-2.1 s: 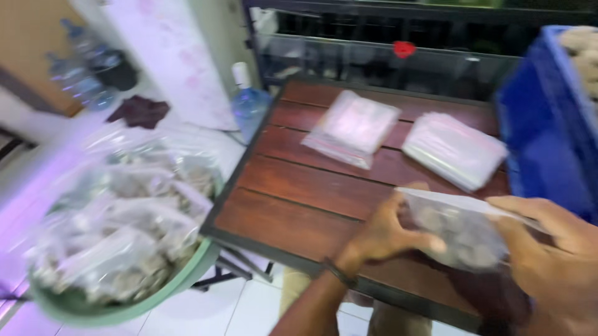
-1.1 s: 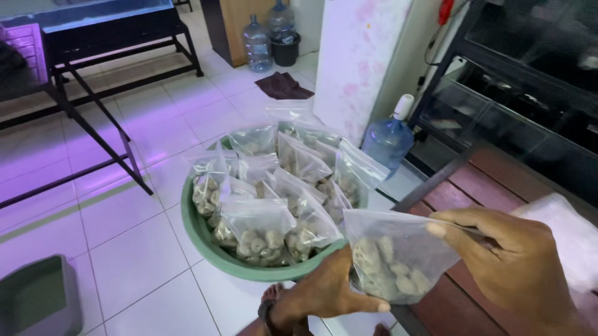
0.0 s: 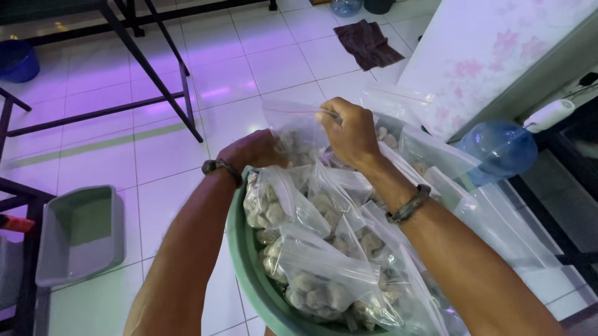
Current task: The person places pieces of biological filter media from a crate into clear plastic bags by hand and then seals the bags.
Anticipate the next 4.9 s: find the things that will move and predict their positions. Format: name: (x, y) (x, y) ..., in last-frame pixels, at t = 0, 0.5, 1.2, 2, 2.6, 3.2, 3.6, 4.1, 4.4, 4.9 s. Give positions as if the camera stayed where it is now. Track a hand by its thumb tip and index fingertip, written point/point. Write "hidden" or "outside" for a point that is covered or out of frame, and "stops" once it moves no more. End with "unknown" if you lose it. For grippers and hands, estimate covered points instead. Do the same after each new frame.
clear zip bag of filter stones: (299, 133) (285, 135) (291, 128) (296, 127) (296, 127) hidden hidden hidden hidden hidden
left hand: (293, 170)/(275, 159) (288, 168)/(276, 150) (289, 166)/(272, 144) (263, 153)/(247, 129) outside outside outside unknown
right hand: (320, 114)/(319, 112) (303, 105)/(302, 103) (313, 105)/(313, 105) (390, 153)/(400, 129) outside outside outside unknown

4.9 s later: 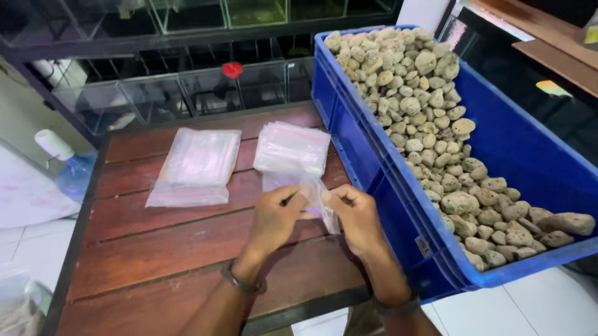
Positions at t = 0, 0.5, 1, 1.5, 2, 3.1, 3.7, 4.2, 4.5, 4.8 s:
clear zip bag: (304, 194) (310, 194) (344, 198) (360, 181) (373, 148) (364, 135) (364, 141) (360, 145) (363, 146) (360, 151)
handful of porous filter stones: hidden hidden hidden hidden hidden hidden (406, 137) (403, 135) (402, 76) (374, 89)
left hand: (309, 194)/(314, 193) (299, 196)/(293, 200) (319, 223)/(309, 219) (363, 173)/(348, 161) (367, 138)/(341, 142) (356, 126)/(330, 133) (356, 135)/(334, 134) (356, 140)/(335, 139) (357, 132)/(337, 131) (365, 130)/(346, 127)
right hand: (322, 195)/(323, 200) (346, 190)/(346, 189) (377, 201)/(367, 191) (398, 165)/(397, 168) (401, 172)/(418, 172) (392, 133)/(412, 119) (393, 146)/(408, 137) (394, 144)/(399, 141) (386, 71)/(388, 78) (361, 87)/(374, 88)

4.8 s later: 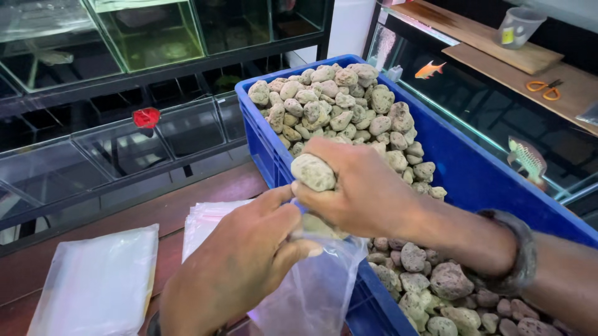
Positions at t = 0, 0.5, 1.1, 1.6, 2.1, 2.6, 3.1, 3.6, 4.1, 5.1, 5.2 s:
clear zip bag: (313, 285) (317, 272) (316, 261) (316, 266) (316, 268) (320, 273) (314, 268) (310, 286) (312, 274) stops
handful of porous filter stones: (316, 185) (315, 170) hidden hidden hidden hidden hidden hidden hidden hidden hidden
handful of porous filter stones: hidden hidden hidden hidden hidden (373, 172) (357, 182) (317, 229) hidden hidden hidden
left hand: (314, 247)/(287, 243) (318, 234)/(302, 228) (308, 251)/(293, 253) (313, 253)/(291, 260) (313, 255)/(289, 258) (314, 261)/(288, 262) (311, 254)/(288, 257) (298, 265)/(295, 265) (303, 267)/(283, 274) (307, 272)/(287, 275) (308, 272)/(286, 276)
right hand: (297, 185)/(315, 184) (284, 173)/(307, 181) (356, 164)/(363, 146) (344, 179)/(356, 142) (352, 177)/(362, 149) (363, 186)/(365, 156) (346, 200)/(335, 162) (317, 261)/(302, 230) (346, 196)/(344, 188) (367, 223)/(358, 210) (365, 218)/(356, 206)

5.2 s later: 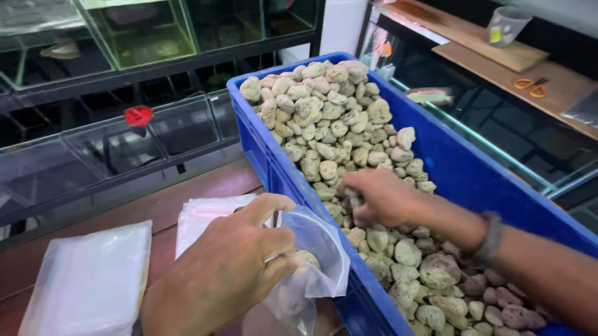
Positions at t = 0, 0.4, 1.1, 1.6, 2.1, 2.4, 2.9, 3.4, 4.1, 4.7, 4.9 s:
clear zip bag: (306, 268) (302, 279) (289, 288) (232, 326) outside outside (240, 330) (249, 324) outside (256, 321) (253, 325)
handful of porous filter stones: (354, 198) (330, 215) hidden hidden hidden hidden hidden hidden hidden hidden hidden
few porous filter stones: hidden hidden hidden hidden hidden hidden hidden hidden hidden (400, 249) (444, 289)
left hand: (300, 266)/(278, 270) (296, 259)/(287, 260) (292, 237)/(272, 198) (162, 275)/(172, 272) outside/(170, 314) outside/(163, 319) outside/(208, 307) outside/(209, 302) outside/(220, 308) outside/(227, 322) outside/(222, 322)
right hand: (357, 214)/(348, 202) (332, 245)/(300, 204) (314, 269)/(319, 266) (303, 264)/(307, 264) (238, 305)/(235, 311) (257, 298)/(254, 282) (268, 303)/(261, 293) (273, 307)/(263, 303) outside (405, 275)/(378, 261) (456, 301)/(420, 259)

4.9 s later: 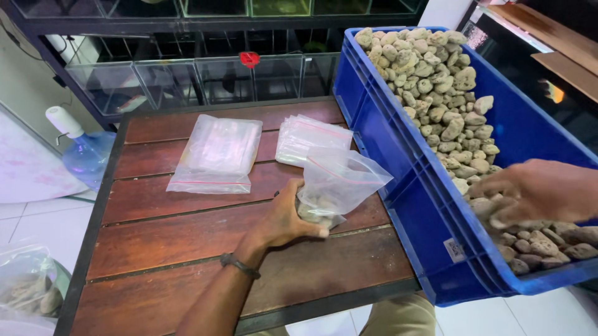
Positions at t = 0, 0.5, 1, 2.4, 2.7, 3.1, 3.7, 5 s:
clear zip bag: (336, 189) (335, 194) (321, 199) (333, 205) (331, 208) (330, 222) (330, 264) (193, 322)
left hand: (327, 235)/(311, 187) (322, 233)/(310, 183) (325, 227)/(318, 191) (311, 199)/(308, 188) (311, 196)/(307, 184) (318, 197)/(317, 190) (284, 192)/(285, 197) (227, 254)/(217, 224)
right hand: (496, 218)/(473, 187) (330, 254)/(352, 209) (314, 236)/(323, 190) (355, 189)/(353, 182) (360, 188)/(361, 183) (339, 201)/(343, 182) (336, 204)/(336, 206) (252, 212)/(249, 218)

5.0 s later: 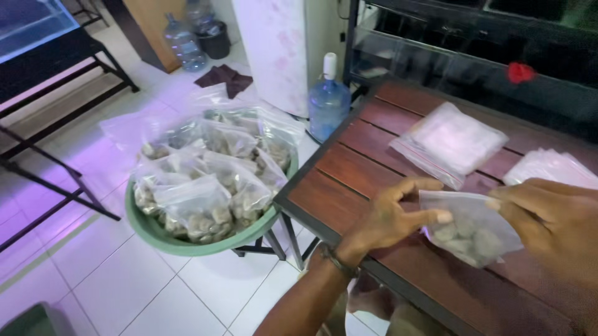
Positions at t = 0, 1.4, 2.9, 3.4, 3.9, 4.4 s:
clear zip bag: (467, 227) (188, 83) (197, 119) (196, 116) (202, 113) (202, 113)
left hand: (447, 216)/(445, 190) (188, 108)/(187, 104) (205, 138)/(186, 131) (199, 137)/(180, 126) (322, 180)/(320, 166) (461, 274)/(464, 256)
right hand: (497, 199)/(484, 203) (181, 49)/(192, 60) (206, 99)/(208, 105) (210, 87)/(212, 82) (333, 133)/(335, 134) (591, 196)/outside

